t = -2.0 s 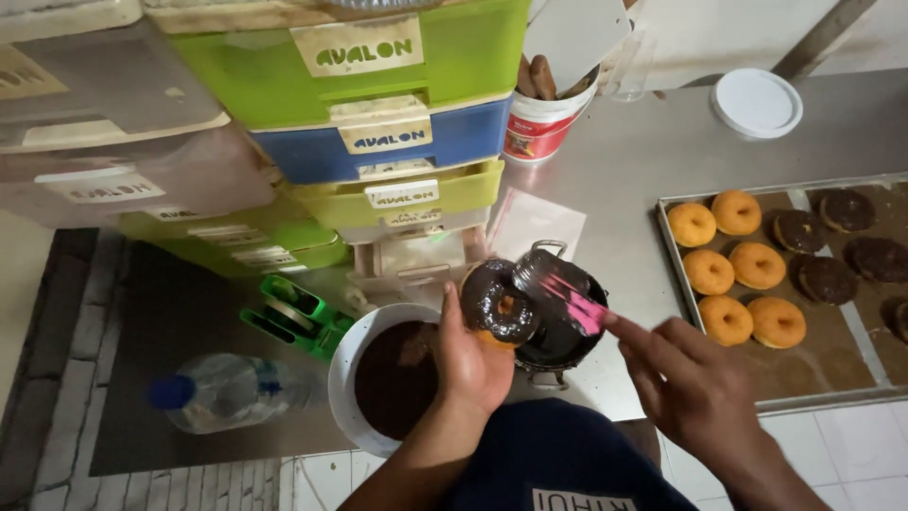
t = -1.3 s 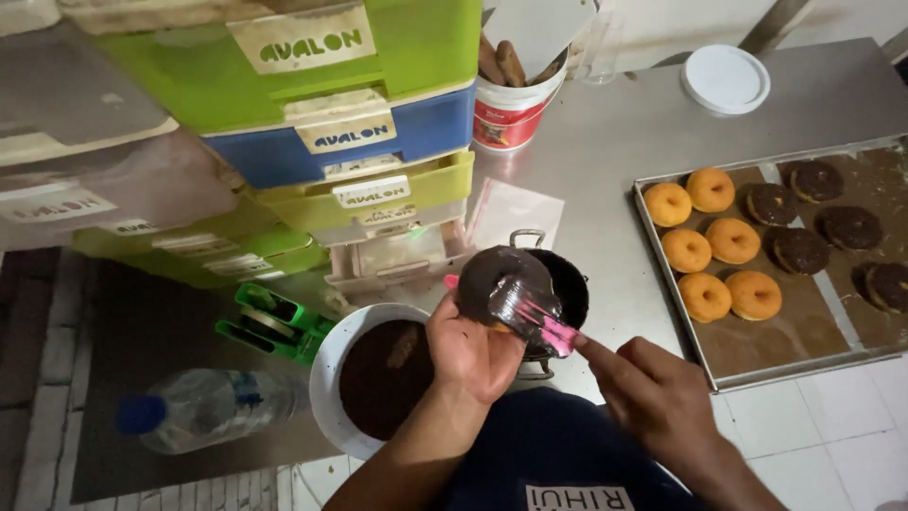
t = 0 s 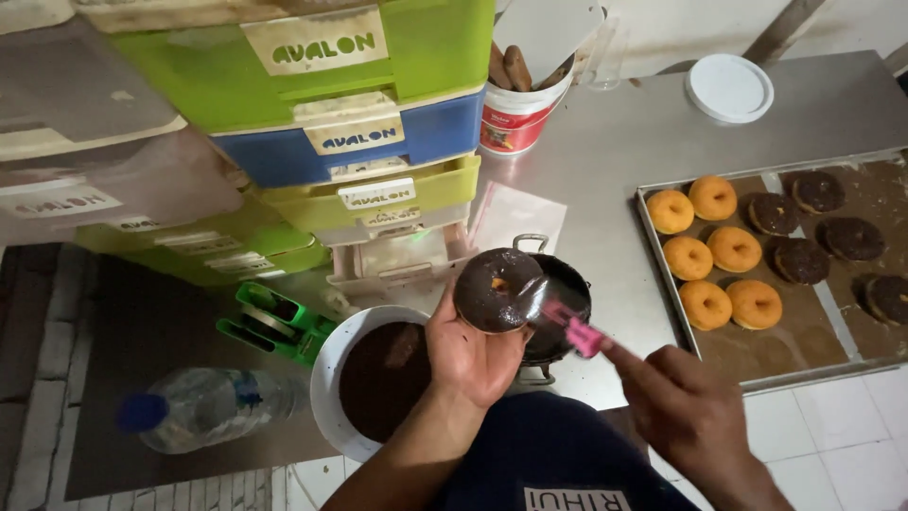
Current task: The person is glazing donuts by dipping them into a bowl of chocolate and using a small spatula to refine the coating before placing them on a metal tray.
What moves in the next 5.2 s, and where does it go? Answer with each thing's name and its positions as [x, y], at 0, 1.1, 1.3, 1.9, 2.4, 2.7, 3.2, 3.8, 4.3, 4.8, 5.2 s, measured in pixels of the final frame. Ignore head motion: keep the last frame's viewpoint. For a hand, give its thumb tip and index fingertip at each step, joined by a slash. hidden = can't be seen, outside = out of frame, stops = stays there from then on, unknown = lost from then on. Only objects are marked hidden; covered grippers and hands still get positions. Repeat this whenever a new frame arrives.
pink spatula: [579, 334] [588, 296] [594, 281] [564, 312] stops
chocolate-glazed donut: [499, 290] [496, 298] [484, 317] [481, 345] [435, 291] [388, 404] [389, 382] [511, 235] [864, 324] [828, 318] [828, 318]
left hand: [460, 274]/[497, 256] [458, 282]/[500, 259] [443, 293]/[494, 274] [425, 324]/[454, 291] [191, 423]/[190, 377] [181, 461]/[178, 407] [186, 476]/[186, 437] [216, 412]/[229, 371] [395, 321]/[411, 292] [492, 347]/[514, 353] [608, 378]/[607, 371]
right hand: [622, 370]/[608, 341] [616, 336]/[612, 313] [620, 326]/[613, 303] [548, 278]/[470, 310] [487, 409]/[417, 300] [393, 415]/[376, 384] [401, 401]/[359, 371] [592, 189]/[533, 194] outside/[893, 306] [877, 290]/[847, 288] [751, 308]/[748, 277]

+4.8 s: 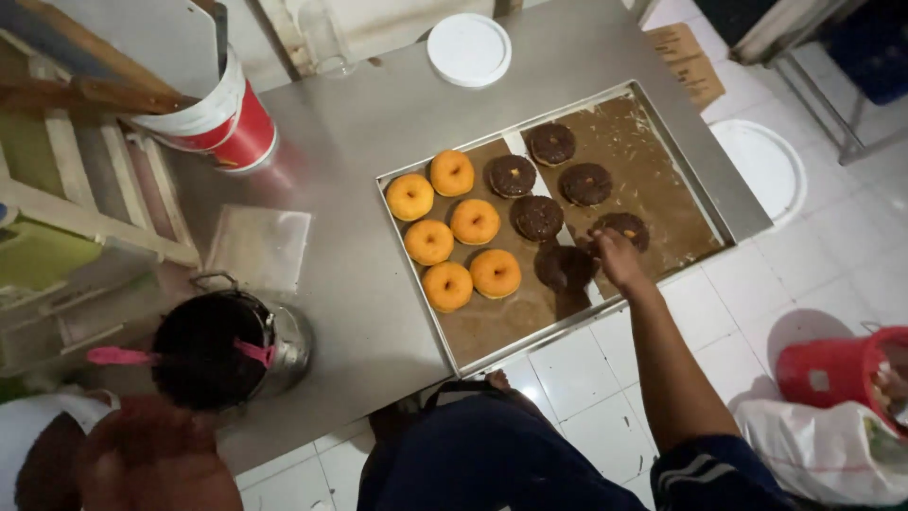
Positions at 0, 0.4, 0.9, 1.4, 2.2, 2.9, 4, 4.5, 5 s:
pink spatula: [253, 351] [253, 351] [253, 351] [253, 351] [255, 336] [248, 335] [110, 376] [123, 376] [119, 383]
ring donut: [495, 273] [495, 273] [508, 296] [130, 480] outside outside [94, 370] [94, 378] [104, 367]
left hand: [126, 413]/[150, 413] [202, 428]/[197, 422] [263, 410]/[281, 383] [37, 472]/[145, 428] outside outside [14, 363]/[63, 331] [16, 368]/[70, 330] [21, 367]/[67, 331]
right hand: [599, 230]/[587, 230] [504, 270]/[506, 238] [504, 299]/[518, 273] [269, 394]/[223, 350] [264, 350]/[249, 334] [263, 349]/[258, 339] [145, 413]/[99, 386] [147, 411]/[100, 386] [146, 424]/[106, 398]

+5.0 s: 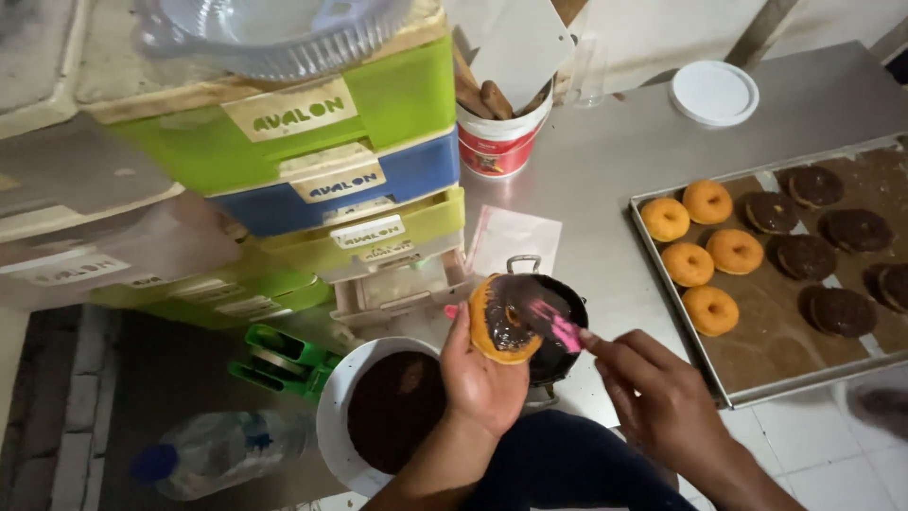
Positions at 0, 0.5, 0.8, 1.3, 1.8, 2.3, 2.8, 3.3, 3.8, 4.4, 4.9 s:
pink spatula: [560, 329] [564, 339] [571, 333] [577, 344] [608, 333] [543, 338] [575, 325] [570, 335] [560, 329] [554, 366] [564, 330]
ring donut: [505, 318] [491, 309] [488, 316] [503, 321] [492, 328] [486, 328] [494, 338] [512, 372] [511, 368] [470, 318] [479, 317]
left hand: [458, 304]/[498, 280] [445, 309]/[478, 271] [438, 318]/[474, 277] [460, 306]/[505, 283] [455, 307]/[497, 288] [437, 318]/[480, 289] [452, 315]/[488, 306] [473, 328]/[513, 330] [477, 326]/[513, 331] [433, 304]/[457, 274] [437, 310]/[461, 277]
right hand: [600, 369]/[580, 337] [602, 372]/[585, 343] [608, 369]/[592, 337] [604, 359]/[583, 355] [656, 382]/[636, 351] [587, 362]/[569, 338] [606, 349]/[592, 320] [615, 349]/[598, 326] [605, 348]/[588, 328] [595, 386]/[584, 369] [597, 353]/[587, 333]

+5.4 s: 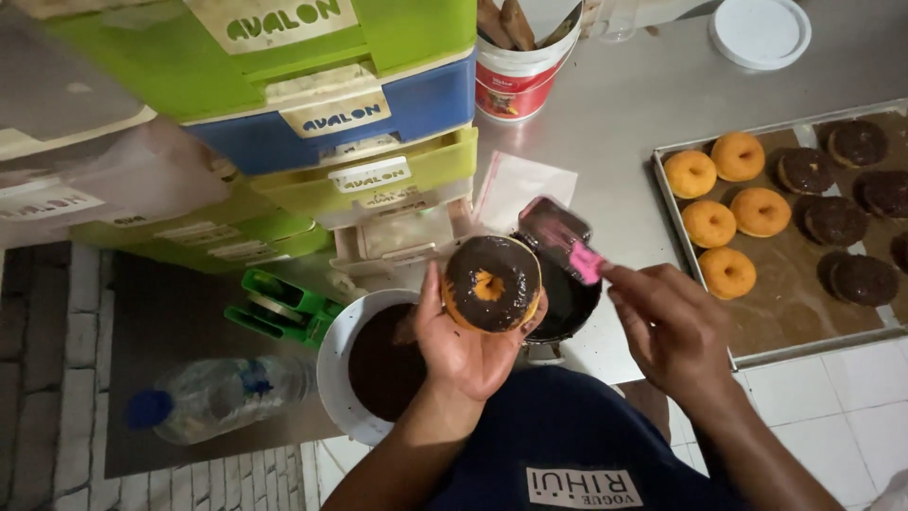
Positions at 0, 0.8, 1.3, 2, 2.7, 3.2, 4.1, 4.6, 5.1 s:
pink spatula: [580, 260] [577, 283] [559, 299] [573, 276] [609, 300] [562, 286] [572, 258] [534, 308] [543, 327]
ring donut: [491, 282] [487, 278] [479, 281] [427, 287] [485, 263] [485, 276] [499, 321] [503, 259] [512, 256]
left hand: [438, 262]/[485, 244] [439, 267]/[481, 240] [440, 261]/[473, 242] [387, 280]/[417, 265] [437, 258]/[464, 220] [438, 271]/[472, 242] [460, 276]/[511, 283] [460, 250]/[492, 231] [476, 252]/[509, 232]
right hand: [610, 297]/[604, 282] [619, 304]/[610, 283] [600, 323]/[587, 298] [601, 291]/[594, 288] [640, 332]/[629, 313] [592, 317]/[583, 298] [612, 291]/[601, 270] [570, 340]/[563, 315] [589, 351]/[577, 328]

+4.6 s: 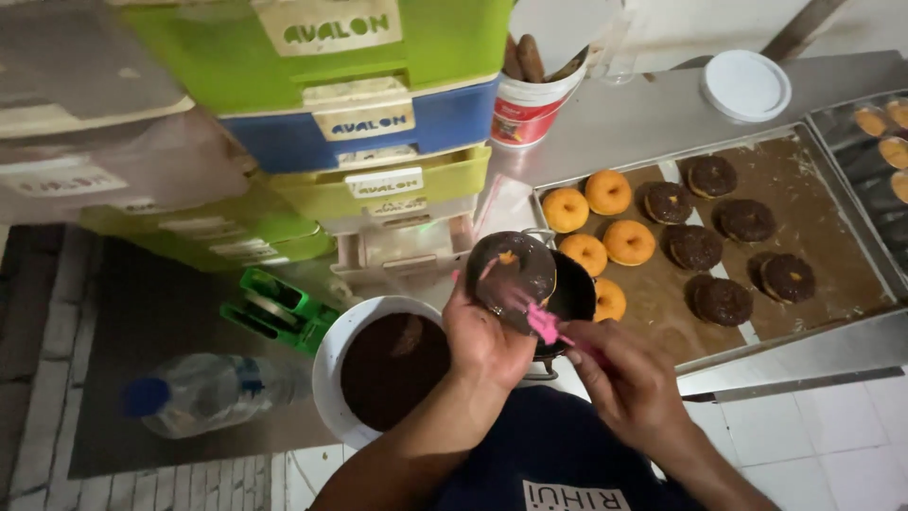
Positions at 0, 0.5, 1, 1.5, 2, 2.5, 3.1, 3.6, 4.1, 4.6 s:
pink spatula: [539, 321] [544, 338] [610, 311] [584, 321] [571, 306] [583, 289] [557, 328] [592, 308] hidden hidden
ring donut: [509, 273] [520, 271] [507, 264] [499, 259] [493, 258] [477, 291] [477, 295] [455, 298] [456, 328] [367, 353]
left hand: [469, 262]/[502, 245] [484, 264]/[518, 247] [469, 265]/[484, 241] [458, 268]/[484, 235] [452, 276]/[472, 240] [428, 294]/[451, 261] [429, 292]/[465, 253] [410, 297]/[436, 272] [339, 313]/[332, 279] [221, 416]/[216, 392]
right hand: [572, 353]/[567, 328] [591, 364]/[581, 341] [639, 346]/[636, 327] [622, 343]/[616, 330] [597, 334]/[595, 315] [606, 317]/[597, 298] [607, 349]/[581, 331] [613, 319]/[604, 309] [528, 257]/[451, 296] [424, 436]/[404, 409]

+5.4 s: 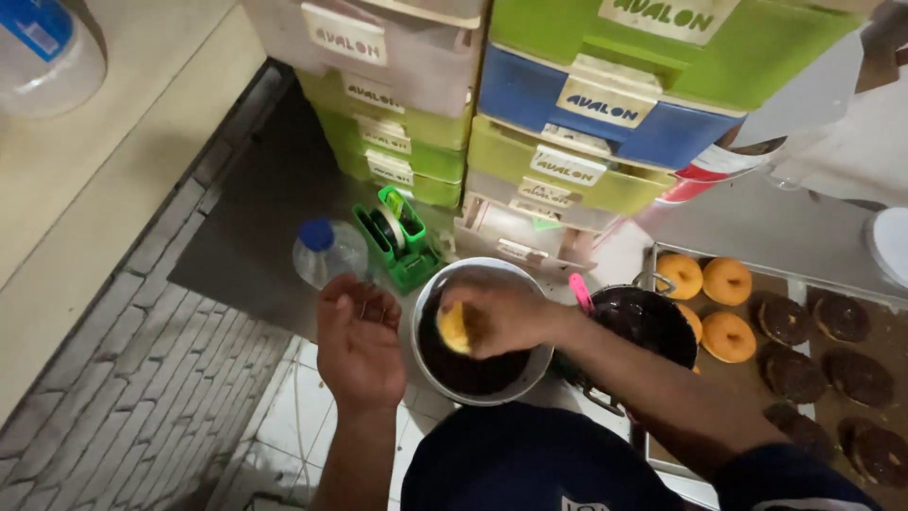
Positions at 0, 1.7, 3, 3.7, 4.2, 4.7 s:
pink spatula: hidden [599, 367] [617, 364] [638, 353] [698, 404] [687, 353]
ring donut: [457, 326] [739, 419] stops
ring donut: [728, 336] [728, 336] [508, 272] [566, 272] [585, 283] [607, 306]
right hand: [476, 358]/[448, 311] [793, 473]/[803, 464] [638, 425]/[628, 381] [673, 372]/[659, 356] [731, 435]/[723, 417] [717, 406]/[729, 370]

